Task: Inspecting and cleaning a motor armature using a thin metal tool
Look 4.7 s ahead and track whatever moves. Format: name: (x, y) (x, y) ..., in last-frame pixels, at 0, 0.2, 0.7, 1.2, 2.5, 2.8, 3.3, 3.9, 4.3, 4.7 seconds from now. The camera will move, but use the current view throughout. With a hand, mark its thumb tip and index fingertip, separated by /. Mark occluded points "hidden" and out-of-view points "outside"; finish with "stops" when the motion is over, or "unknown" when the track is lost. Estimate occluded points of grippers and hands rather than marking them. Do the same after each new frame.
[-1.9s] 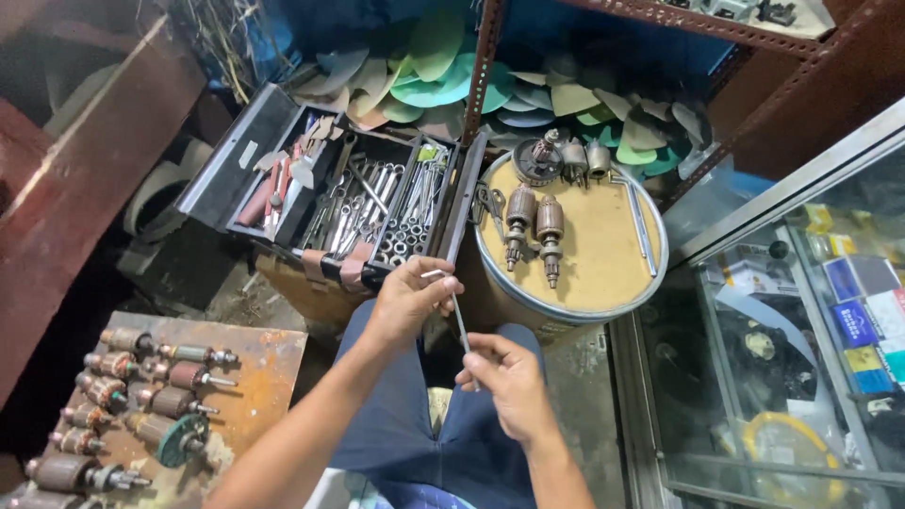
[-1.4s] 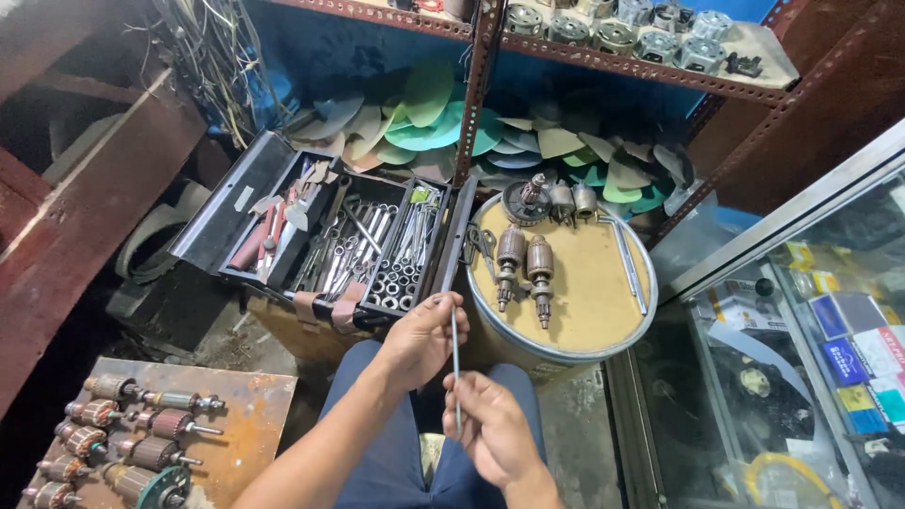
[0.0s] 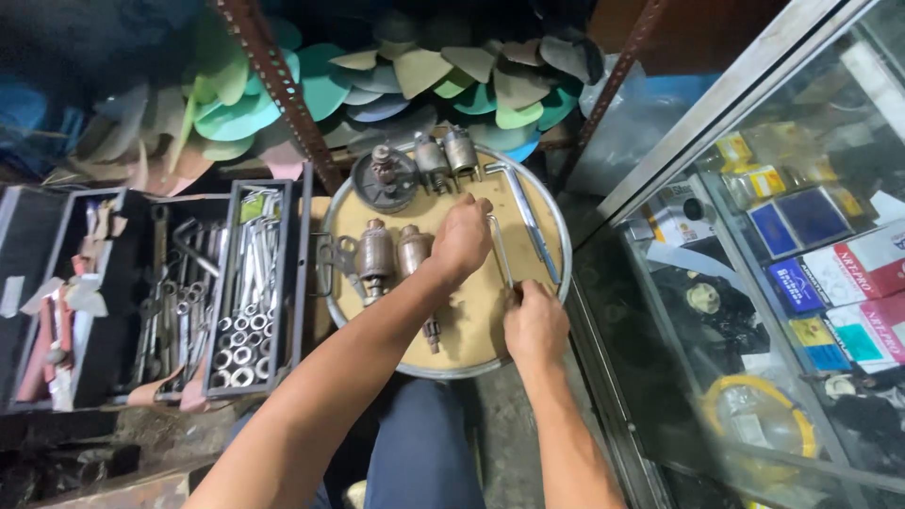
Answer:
large silver hex key: (502, 254) (505, 239) (510, 217) (510, 204) (511, 217) stops
medium silver hex key: hidden hidden hidden hidden hidden hidden hidden (244, 245) (194, 250) (166, 344)
left hand: (485, 230)/(490, 227) (489, 225)/(490, 219) (494, 217)/(496, 203) (493, 213)/(496, 189) (303, 340)/(310, 323) (209, 310)/(213, 294) (243, 229)/(253, 226) (237, 227)/(236, 221) (184, 219)/(183, 204) (133, 336)/(143, 312)
right hand: (510, 293)/(516, 294) (525, 276)/(523, 274) (529, 242)/(522, 243) (523, 222)/(519, 225) (340, 346)/(348, 325) (232, 347)/(230, 334) (258, 277)/(262, 268) (251, 280)/(256, 273) (211, 273)/(217, 267) (183, 353)/(179, 349)

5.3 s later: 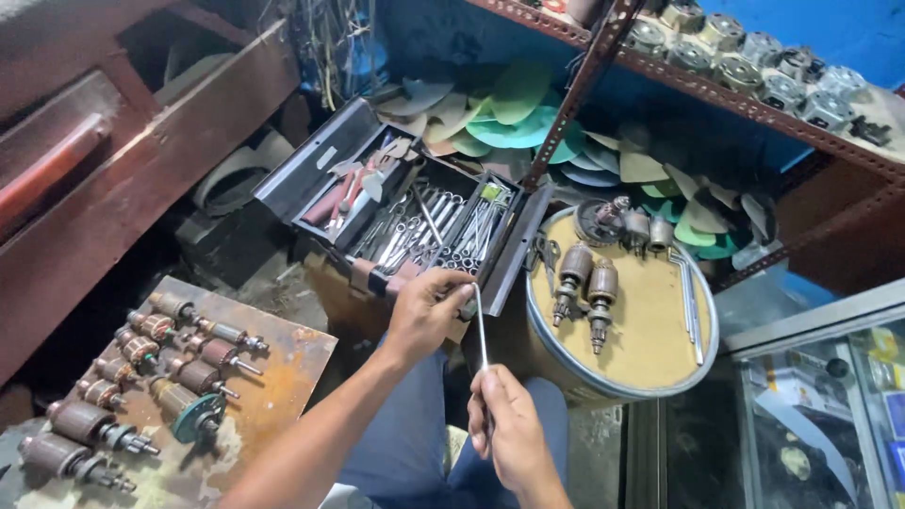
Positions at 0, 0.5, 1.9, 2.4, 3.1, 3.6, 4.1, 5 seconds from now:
medium silver hex key: (482, 344) (507, 329) (512, 369) (502, 367) (502, 368) (506, 352) (490, 367) (502, 343)
left hand: (467, 292)/(473, 283) (508, 351)/(506, 318) (493, 317)/(505, 326) (489, 314)/(494, 328) (484, 314)/(491, 325) (478, 307)/(476, 320) (494, 320)/(508, 307) (484, 296)/(474, 302)
right hand: (491, 376)/(475, 391) (510, 388)/(492, 395) (534, 398)/(511, 408) (517, 397)/(494, 403) (521, 406)/(499, 408) (515, 387)/(501, 375) (492, 387)/(476, 378) (510, 380)/(501, 364)

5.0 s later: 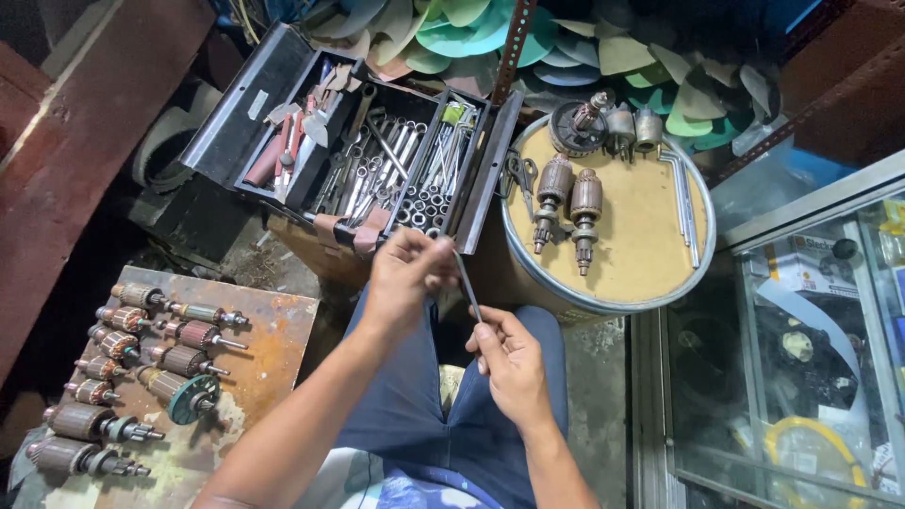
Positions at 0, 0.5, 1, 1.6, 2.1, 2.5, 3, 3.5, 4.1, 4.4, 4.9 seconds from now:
medium silver hex key: (470, 293) (466, 296) (488, 286) (484, 287) (467, 308) (461, 306) (534, 274) (658, 235) (663, 202) (662, 202) (668, 197)
left hand: (442, 246)/(433, 253) (437, 282)/(436, 281) (421, 287)/(435, 268) (408, 274)/(428, 257) (421, 270)/(426, 259) (431, 263)/(437, 272) (513, 229)/(520, 222) (643, 199)/(647, 198) (654, 201)/(652, 188) (654, 203)/(657, 178) (660, 206)/(661, 179)
right hand: (482, 331)/(473, 314) (505, 325)/(475, 290) (559, 299)/(528, 293) (550, 307)/(531, 294) (482, 333)/(483, 319) (472, 336)/(471, 325) (541, 322)/(542, 309) (652, 274)/(658, 275) (672, 237)/(665, 231) (674, 228)/(666, 224) (683, 227)/(674, 222)

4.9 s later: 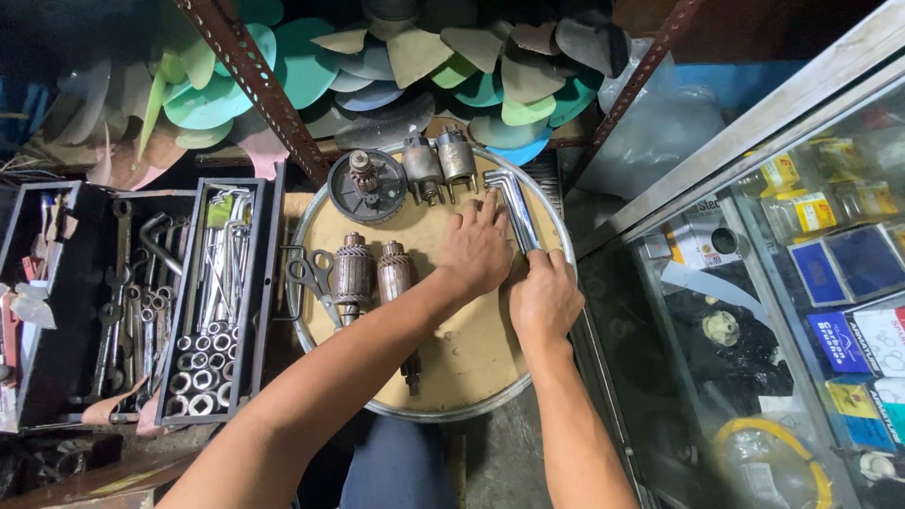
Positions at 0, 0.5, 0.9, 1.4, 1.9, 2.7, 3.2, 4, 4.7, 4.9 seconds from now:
thin silver hex key: hidden hidden hidden hidden hidden hidden hidden (209, 247) (143, 489) outside
left hand: (508, 246)/(502, 207) (513, 247)/(498, 211) (513, 243)/(500, 208) (511, 247)/(499, 208) (474, 290)/(485, 270) (164, 338)/(186, 319) (240, 226)/(243, 223) (195, 220)/(193, 201) (82, 493)/(96, 473) outside
right hand: (536, 270)/(528, 262) (535, 275)/(528, 261) (531, 272)/(527, 258) (528, 269)/(524, 260) (500, 294)/(507, 282) (205, 348)/(210, 332) (239, 280)/(246, 273) (214, 274)/(232, 267) outside outside

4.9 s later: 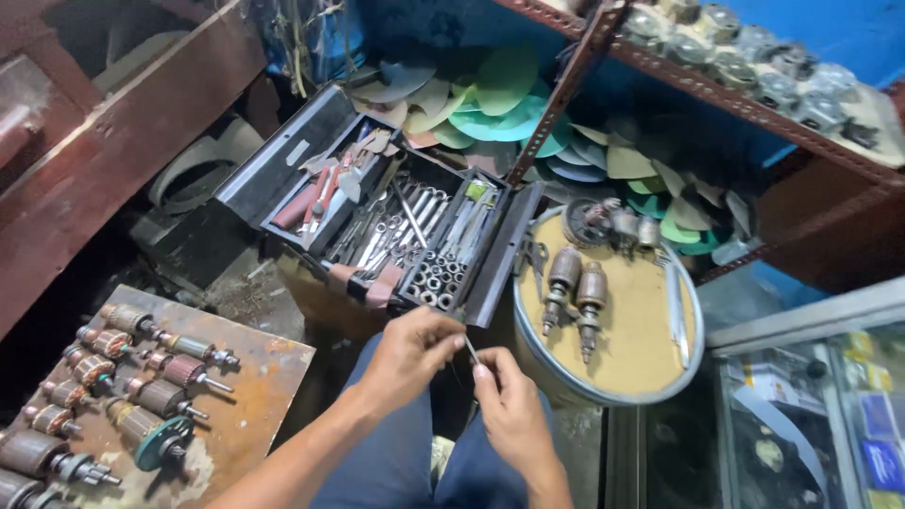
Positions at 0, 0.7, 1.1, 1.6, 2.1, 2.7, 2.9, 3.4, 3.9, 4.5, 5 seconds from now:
thin silver hex key: (472, 352) (480, 390) (453, 398) (487, 391) (486, 381) (483, 393) (458, 411) (463, 445) (465, 444) (484, 406) (498, 385)
left hand: (457, 345)/(461, 339) (480, 393)/(485, 372) (444, 352)/(450, 336) (455, 357)/(457, 373) (449, 345)/(457, 343) (443, 347)/(448, 341) (452, 362)/(460, 348) (477, 401)/(493, 395) (485, 398)/(500, 396) (478, 366)/(481, 343) (488, 353)/(500, 344)
right hand: (479, 372)/(470, 368) (494, 429)/(475, 436) (473, 441)/(453, 452) (530, 412)/(514, 413) (532, 425)/(518, 398) (530, 412)/(506, 412) (473, 449)/(471, 435) (493, 403)/(487, 389) (504, 404)/(493, 388) (486, 419)/(474, 401) (501, 414)/(492, 398)

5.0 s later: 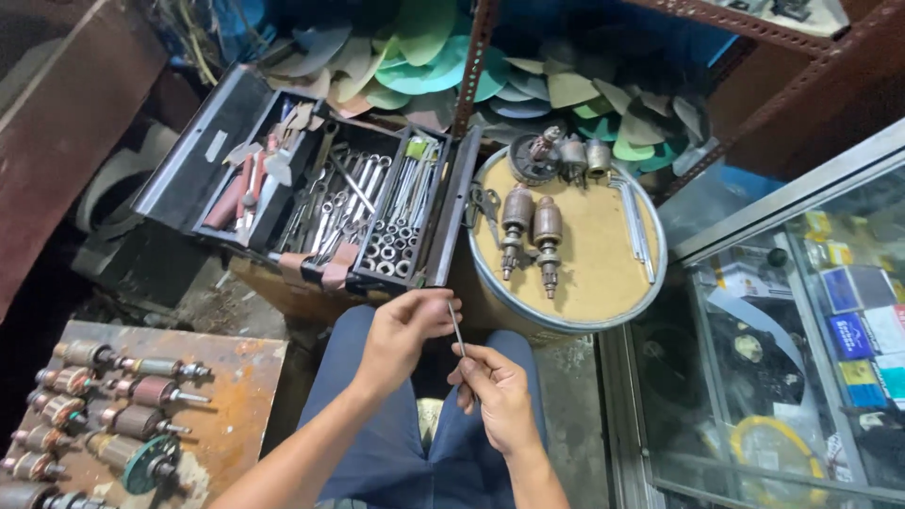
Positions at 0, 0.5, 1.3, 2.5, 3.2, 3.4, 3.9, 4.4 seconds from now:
thin silver hex key: (458, 336) (538, 304) (604, 250) (618, 223) stops
left hand: (438, 307)/(452, 296) (509, 269)/(515, 256) (591, 232)/(588, 229) (610, 240)/(603, 220) (618, 235)/(613, 213) (611, 240)/(608, 228) (443, 228)/(447, 215) (398, 170)/(404, 164)
right hand: (467, 364)/(456, 350) (550, 343)/(552, 341) (610, 277)/(613, 275) (634, 235)/(631, 236) (621, 236)/(630, 235) (609, 250)/(618, 246) (459, 238)/(460, 226) (414, 212)/(416, 203)

